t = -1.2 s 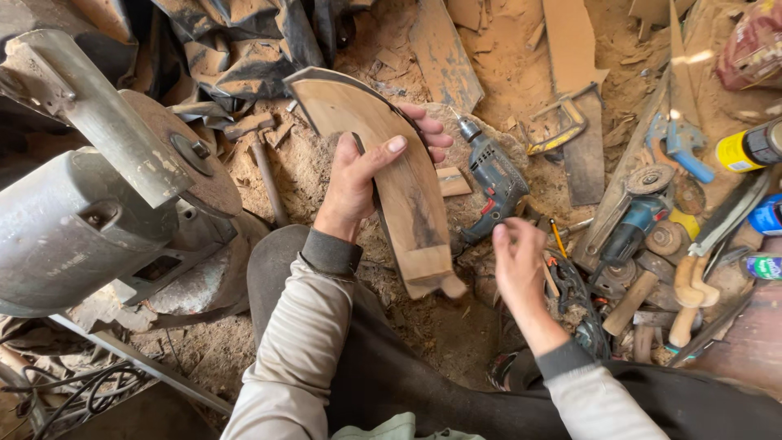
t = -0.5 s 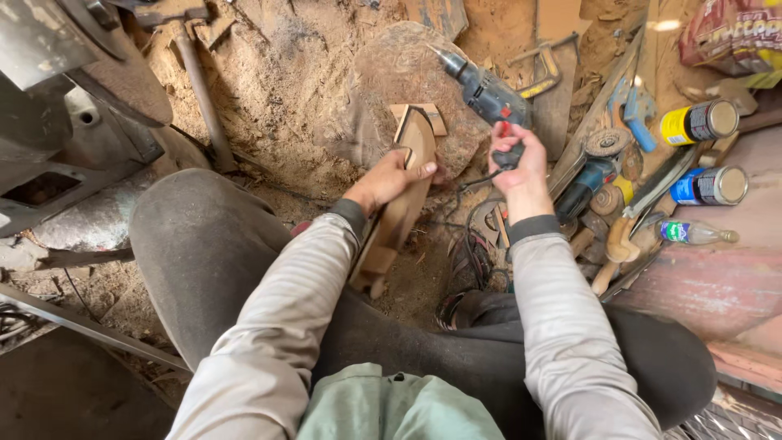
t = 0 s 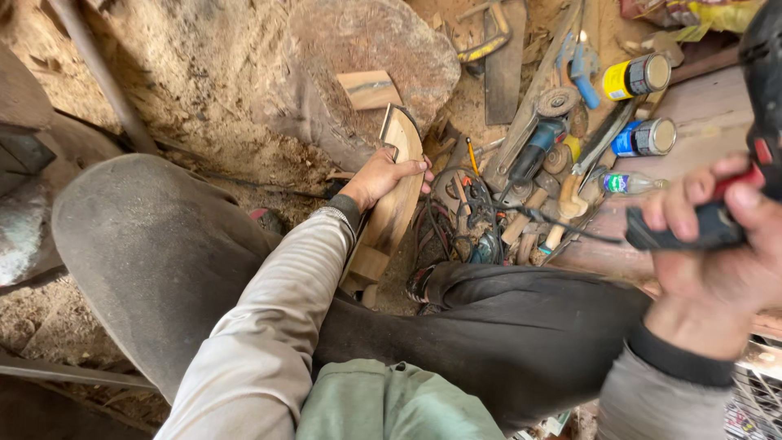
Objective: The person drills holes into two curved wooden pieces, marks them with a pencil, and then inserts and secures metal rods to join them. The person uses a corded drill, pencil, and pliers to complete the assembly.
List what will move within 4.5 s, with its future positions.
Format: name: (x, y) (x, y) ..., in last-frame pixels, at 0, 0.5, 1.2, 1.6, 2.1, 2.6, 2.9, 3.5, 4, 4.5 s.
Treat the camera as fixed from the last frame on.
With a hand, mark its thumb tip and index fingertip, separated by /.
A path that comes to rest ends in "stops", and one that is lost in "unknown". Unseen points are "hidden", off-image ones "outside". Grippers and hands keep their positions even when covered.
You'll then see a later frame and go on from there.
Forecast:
curved wooden pieces held together: (391, 205) (389, 220) (401, 227) stops
corded electric drill: (758, 134) (494, 191) (478, 179) (479, 176) (478, 172) (458, 164) (451, 164) (450, 168) (453, 170) (502, 160)
left hand: (428, 162)/(431, 162) (422, 172)/(425, 178) (428, 172)/(435, 176) stops
right hand: (743, 194)/(728, 181) (520, 244)/(513, 236) (510, 229)/(503, 220) (510, 225)/(503, 216) (509, 220)/(504, 214) (488, 207)/(483, 205) (480, 208)/(486, 216) (472, 210)/(471, 210) (474, 211)/(470, 212) (528, 207)/(515, 197)

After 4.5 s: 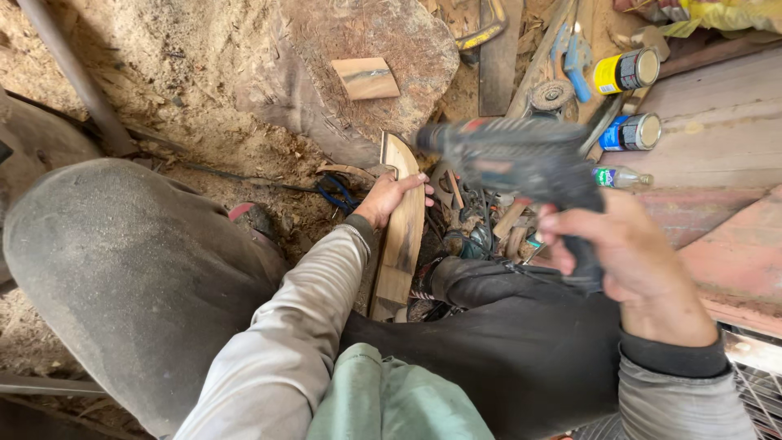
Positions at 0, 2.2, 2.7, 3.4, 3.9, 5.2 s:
curved wooden pieces held together: (402, 226) hidden (373, 109) (445, 149) (439, 155) (416, 190)
corded electric drill: (519, 165) (431, 64) stops
thin bent metal rod: hidden (364, 193) (477, 66) (491, 126) (563, 104) (506, 132)
right hand: (546, 217)/(530, 204) (365, 191)/(366, 190) (483, 121)/(483, 120) (502, 138)/(488, 125) (566, 135)/(530, 138) (505, 149)/(514, 147)

